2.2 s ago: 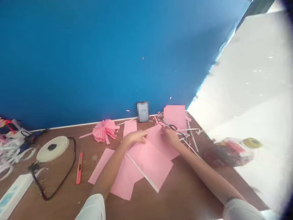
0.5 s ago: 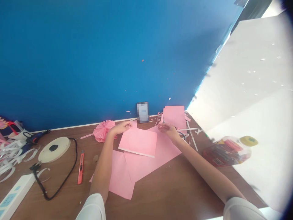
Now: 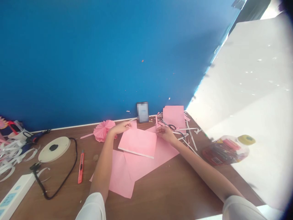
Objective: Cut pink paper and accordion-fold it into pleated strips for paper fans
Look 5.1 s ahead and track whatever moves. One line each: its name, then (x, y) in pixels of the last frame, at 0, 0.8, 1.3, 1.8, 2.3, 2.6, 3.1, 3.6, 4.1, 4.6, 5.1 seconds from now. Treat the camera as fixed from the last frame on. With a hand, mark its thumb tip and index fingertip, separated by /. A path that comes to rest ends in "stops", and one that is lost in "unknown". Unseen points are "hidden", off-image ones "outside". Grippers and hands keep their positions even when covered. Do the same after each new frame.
pink paper sheet with white taped edge: (139, 142) (144, 154) (144, 140) (149, 142) (153, 155) (152, 149) (158, 153) (158, 159) (157, 163) (155, 164) (150, 161)
left hand: (130, 128)/(132, 128) (154, 137)/(153, 137) (140, 122)/(139, 120) (143, 125)/(142, 120) (151, 133)/(149, 134) (147, 132)/(147, 131) (152, 133)/(149, 134) (154, 136)/(151, 138) (153, 137)/(152, 140) (154, 140)/(152, 141) unknown
right hand: (157, 134)/(157, 132) (156, 132)/(153, 130) (157, 128)/(156, 128) (158, 130)/(160, 127) (154, 133)/(154, 133) (160, 131)/(163, 136) (163, 132)/(162, 135) (155, 133)/(152, 131) (154, 136)/(151, 132) stops

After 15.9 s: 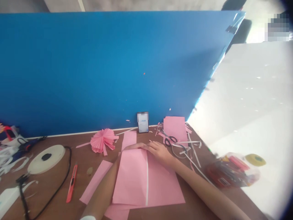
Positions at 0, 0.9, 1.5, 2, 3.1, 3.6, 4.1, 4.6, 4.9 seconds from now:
pink paper sheet with white taped edge: (132, 176) (146, 180) (152, 183) (154, 182) (162, 164) (159, 161) stops
right hand: (150, 150)/(143, 148) (153, 151)/(150, 147) (151, 152)/(151, 148) (152, 151)/(152, 147) (157, 147)/(152, 144) (155, 147)/(152, 144) (154, 147)/(152, 141) stops

